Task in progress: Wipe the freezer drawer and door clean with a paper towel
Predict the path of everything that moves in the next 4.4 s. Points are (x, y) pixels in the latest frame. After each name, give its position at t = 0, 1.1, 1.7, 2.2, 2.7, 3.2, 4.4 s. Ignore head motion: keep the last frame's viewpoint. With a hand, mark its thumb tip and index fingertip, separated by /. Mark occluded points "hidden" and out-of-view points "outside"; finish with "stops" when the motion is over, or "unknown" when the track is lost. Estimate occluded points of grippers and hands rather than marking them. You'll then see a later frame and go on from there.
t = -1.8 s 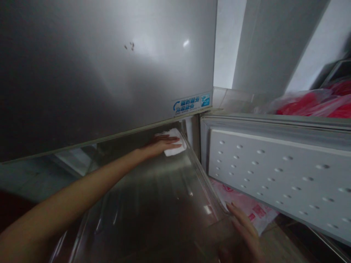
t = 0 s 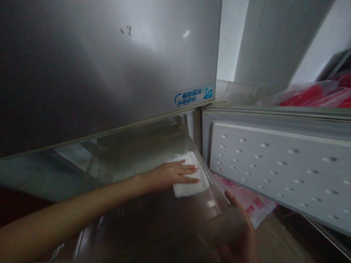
white paper towel: (189, 175) (175, 136) (196, 199) (174, 137) (182, 156) (196, 197) (196, 194)
left hand: (185, 181)/(198, 183) (171, 142)/(182, 140) (194, 208)/(209, 213) (171, 139)/(180, 140) (179, 159)/(190, 158) (194, 205)/(208, 204) (197, 199)/(207, 194)
right hand: (218, 243)/(232, 200) (218, 244)/(233, 202) (217, 251)/(232, 203) (218, 245)/(231, 201) (218, 244)/(231, 202) (218, 248)/(232, 203) (217, 244)/(231, 204)

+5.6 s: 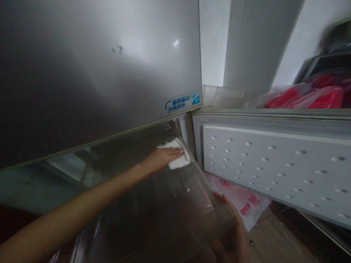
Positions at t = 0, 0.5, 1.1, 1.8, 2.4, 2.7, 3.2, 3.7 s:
white paper towel: (175, 153) (190, 196) (169, 138) (191, 198) (168, 138) (177, 159) (191, 199) (169, 140)
left hand: (174, 158)/(183, 156) (188, 199)/(199, 196) (166, 140)/(175, 138) (189, 203)/(201, 199) (164, 141)/(174, 137) (175, 164)/(186, 160) (192, 209)/(205, 205) (166, 143)/(174, 144)

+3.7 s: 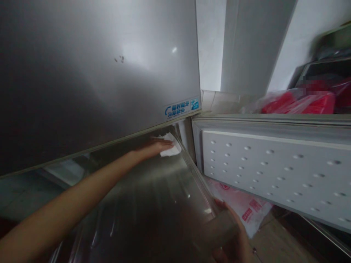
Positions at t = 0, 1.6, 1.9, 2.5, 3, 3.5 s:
white paper towel: (169, 145) (168, 142) (181, 172) (176, 164) (170, 150) (192, 203)
left hand: (166, 148)/(174, 148) (163, 142)/(173, 141) (177, 175)/(189, 173) (172, 167)/(184, 167) (169, 154)/(178, 153) (190, 213)/(203, 210)
right hand: (212, 251)/(222, 207) (212, 248)/(221, 208) (212, 250)/(223, 208) (216, 247)/(225, 206) (215, 242)/(225, 206) (217, 247)/(226, 208)

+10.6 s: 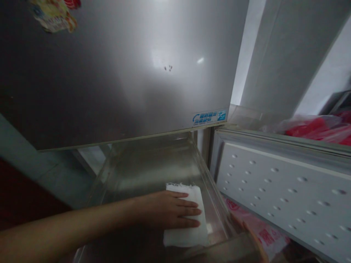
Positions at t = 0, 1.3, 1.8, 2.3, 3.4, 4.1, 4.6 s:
white paper towel: (185, 215) (177, 184) (175, 150) (185, 218) (176, 157) (178, 179) (177, 149)
left hand: (184, 224)/(198, 226) (175, 190)/(189, 193) (169, 154)/(182, 153) (182, 228)/(201, 230) (169, 160)/(184, 162) (174, 183)/(187, 188) (173, 154)/(184, 152)

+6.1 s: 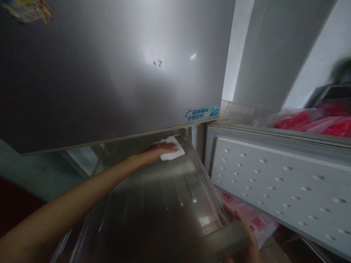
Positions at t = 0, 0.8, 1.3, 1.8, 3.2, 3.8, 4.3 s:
white paper towel: (171, 148) (179, 206) (170, 146) (175, 172) (171, 147) (180, 209) (172, 151)
left hand: (172, 157)/(179, 153) (175, 214)/(190, 219) (167, 150)/(177, 148) (171, 177)/(184, 178) (168, 151)/(178, 150) (176, 220)/(192, 223) (169, 155)/(179, 155)

